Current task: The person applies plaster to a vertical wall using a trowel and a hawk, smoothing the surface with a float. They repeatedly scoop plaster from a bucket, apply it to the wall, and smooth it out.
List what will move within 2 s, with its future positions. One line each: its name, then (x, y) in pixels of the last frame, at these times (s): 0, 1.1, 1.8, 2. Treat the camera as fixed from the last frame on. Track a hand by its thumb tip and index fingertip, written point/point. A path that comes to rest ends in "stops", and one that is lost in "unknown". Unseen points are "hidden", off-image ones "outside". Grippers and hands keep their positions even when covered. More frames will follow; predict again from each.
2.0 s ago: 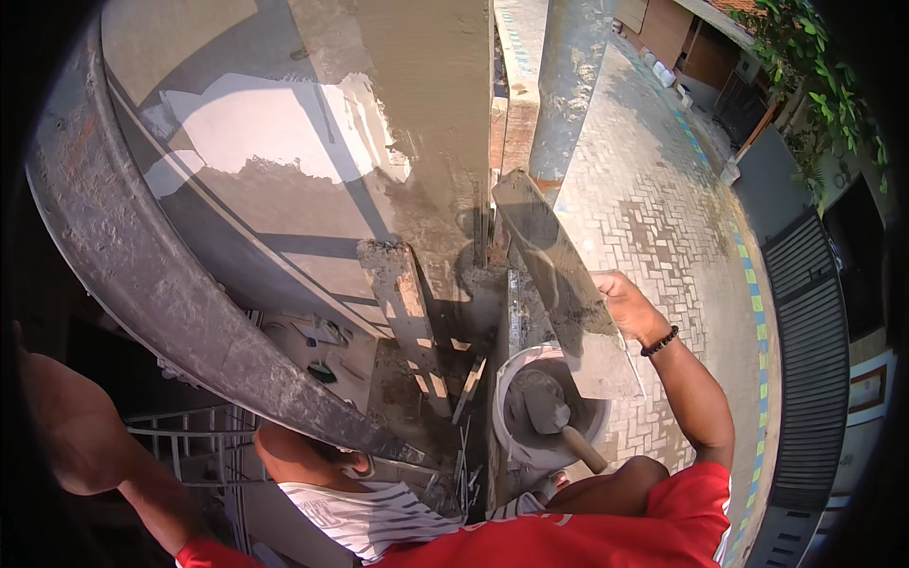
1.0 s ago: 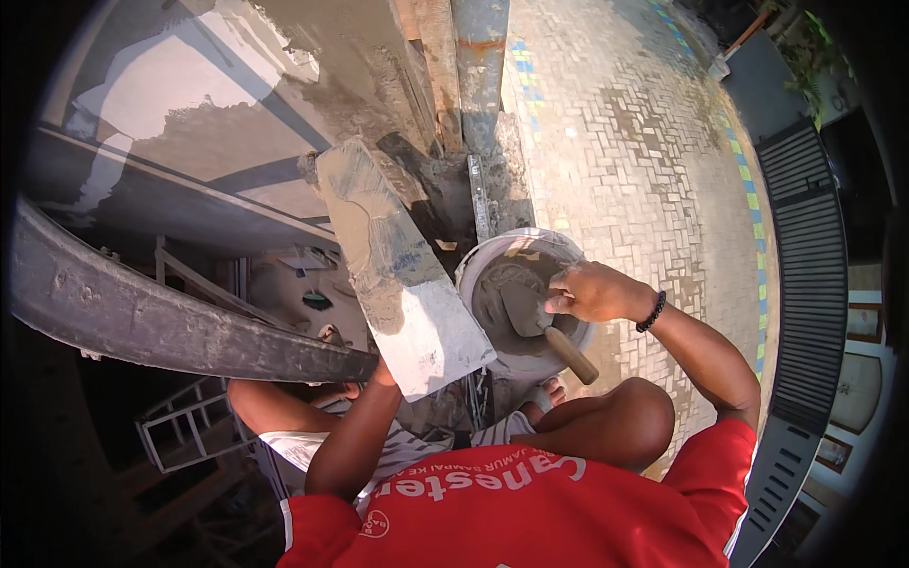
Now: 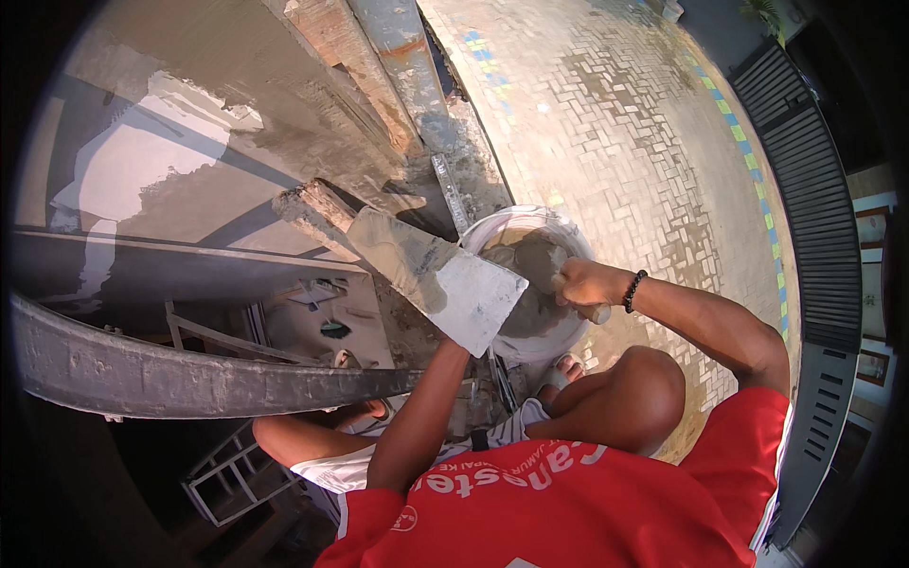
long flat steel plastering trowel: (438, 278) (491, 224) (508, 219) (507, 220)
small wooden-handled trowel: (557, 284) (589, 275) (597, 263) (594, 261)
left hand: (450, 277)/(470, 257) (477, 218)/(494, 209) (483, 219)/(514, 209) (481, 224)/(516, 215)
right hand: (561, 299)/(572, 302) (596, 285)/(585, 273) (611, 302)/(604, 291) (610, 301)/(603, 290)

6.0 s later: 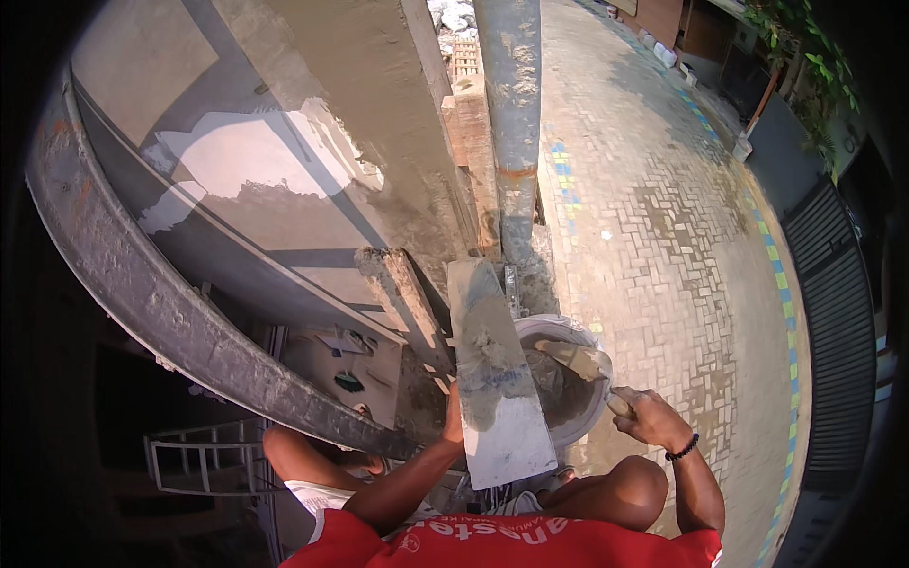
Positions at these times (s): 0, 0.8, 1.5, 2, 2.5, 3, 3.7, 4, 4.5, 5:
long flat steel plastering trowel: hidden (463, 349) (472, 267) (491, 258) (478, 247) (473, 236) (495, 183) (511, 224) (482, 243) (471, 200)
small wooden-handled trowel: (596, 373) (567, 411) stops
right hand: (617, 421)/(614, 395) (599, 403)/(604, 395) (604, 346)/(604, 328) (557, 329)/(548, 314) (512, 280)/(499, 261) (493, 258)/(496, 252) (521, 224)/(524, 200) (525, 267)/(523, 239) (488, 273)/(498, 269) (472, 233)/(498, 229)

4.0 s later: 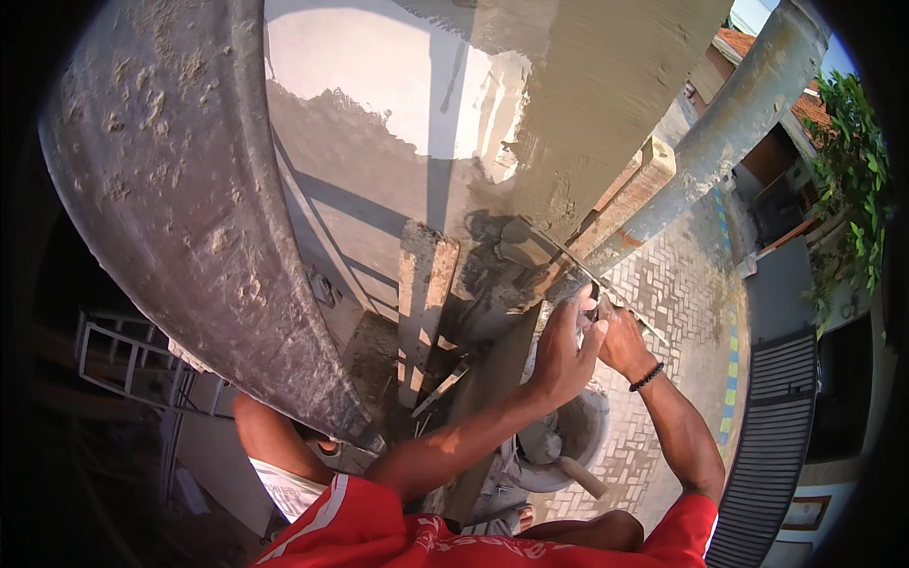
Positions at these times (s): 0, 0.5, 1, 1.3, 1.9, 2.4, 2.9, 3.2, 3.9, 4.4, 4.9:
long flat steel plastering trowel: (589, 277) (535, 272) (561, 235) (607, 211) (524, 284) (553, 245) (652, 156) (580, 270) (536, 280) (567, 230) (696, 165)
left hand: (598, 323)/(584, 288) (358, 451)/(316, 434) (265, 408)/(159, 371) (261, 347)/(129, 326) (267, 352)/(142, 324) (264, 355)/(147, 324) (267, 352)/(150, 317) (259, 353)/(149, 323) (259, 360)/(150, 332) (258, 358)/(150, 331) (249, 354)/(152, 328)
right hand: (586, 322)/(593, 296) (529, 303)/(538, 303) (550, 268)/(571, 273) (609, 256)/(625, 261) (534, 317)/(538, 301) (547, 275)/(563, 271) (643, 207)/(667, 223) (583, 309)/(593, 291) (535, 308)/(542, 299) (558, 265)/(576, 255) (662, 224)/(682, 238)

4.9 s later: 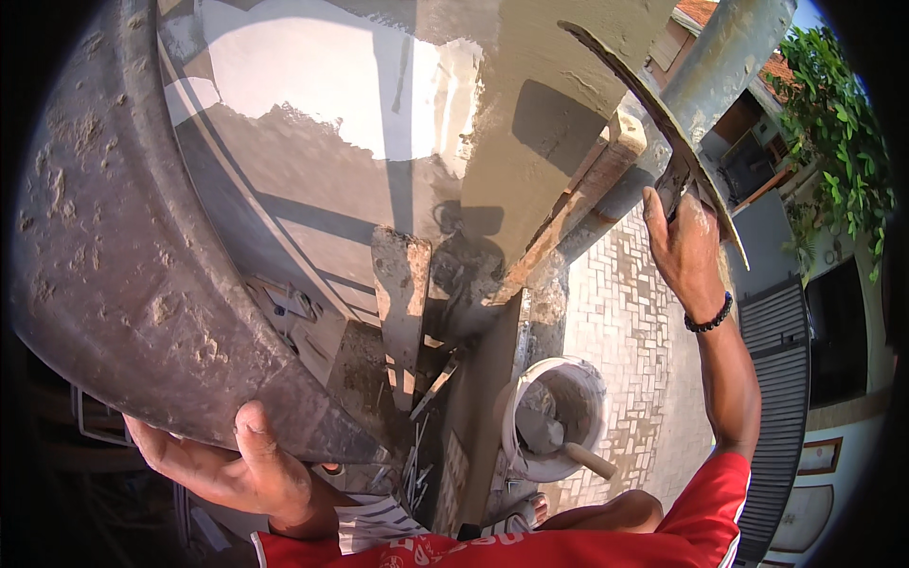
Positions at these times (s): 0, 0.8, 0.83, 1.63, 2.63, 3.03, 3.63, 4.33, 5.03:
long flat steel plastering trowel: (673, 136) (585, 313) (580, 310) (498, 275) (602, 303) (633, 348) (673, 387) (682, 413) (672, 405)
cement-stained wooden plank: (401, 311) (401, 311) (401, 311) (401, 311) (401, 311) (401, 311) (419, 317) (426, 334) (398, 356)
left hand: (231, 402)/(134, 387) (223, 394)/(129, 383) (222, 393)/(130, 383) (220, 410)/(134, 395) (359, 511)/(238, 528) (437, 275)/(383, 260) (427, 265)/(401, 235) (412, 301)/(421, 263) (371, 336)/(366, 301)
right hand: (644, 201)/(665, 213) (585, 346)/(589, 328) (581, 342)/(585, 324) (505, 299)/(516, 299) (603, 329)/(610, 321) (635, 380)/(643, 376) (667, 416)/(670, 411) (669, 445)/(678, 432) (659, 436)/(670, 424)

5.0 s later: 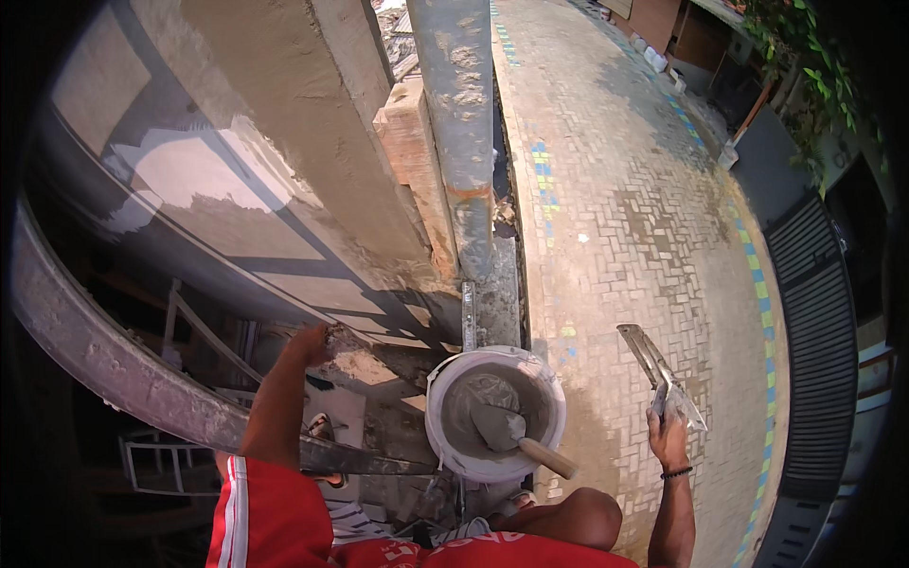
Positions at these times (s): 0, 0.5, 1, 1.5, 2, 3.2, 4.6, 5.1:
long flat steel plastering trowel: (662, 375) (648, 365) (651, 365) (662, 368) (654, 354) (662, 376) (450, 259) (481, 274)
cement-stained wooden plank: (369, 372) (354, 406) (352, 406) (343, 395) (353, 390) (360, 330) (332, 324) (332, 324)
left hand: (330, 358)/(323, 328) (321, 364)/(293, 355) (312, 361)/(288, 356) (307, 366)/(277, 359) (305, 345)/(284, 348) (316, 257)/(302, 279) (383, 354)/(356, 337) (355, 433)/(357, 398)
right hand: (650, 415)/(664, 397) (642, 403)/(651, 390) (648, 398)/(654, 387) (659, 400)/(665, 386) (654, 391)/(660, 375) (664, 417)/(670, 400) (469, 289)/(477, 271) (493, 304)/(501, 285)

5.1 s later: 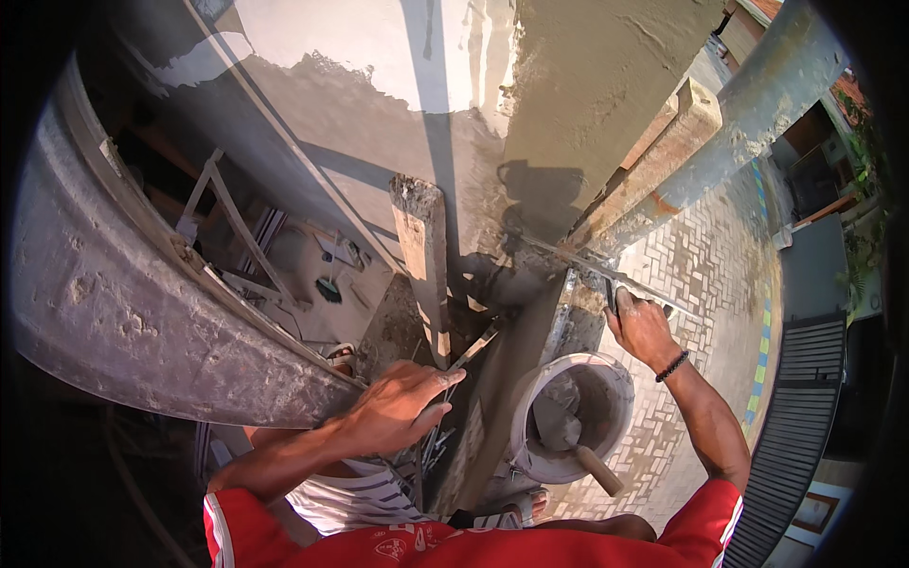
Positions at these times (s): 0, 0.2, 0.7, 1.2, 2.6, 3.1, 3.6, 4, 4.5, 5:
long flat steel plastering trowel: (611, 275) (582, 277) (571, 241) (596, 233) (578, 228) (713, 65) (604, 127) (710, 131) (650, 162) hidden
left hand: (448, 412)/(466, 374) (464, 423)/(482, 395) (455, 435)/(473, 408) stops
right hand: (613, 311)/(625, 295) (586, 305)/(589, 289) (572, 277)/(584, 265) (595, 279)/(609, 266) (582, 269)/(595, 255) (719, 154)/(746, 159) (619, 210)/(644, 183) (718, 206)/(737, 201) (656, 216)/(680, 209) unknown

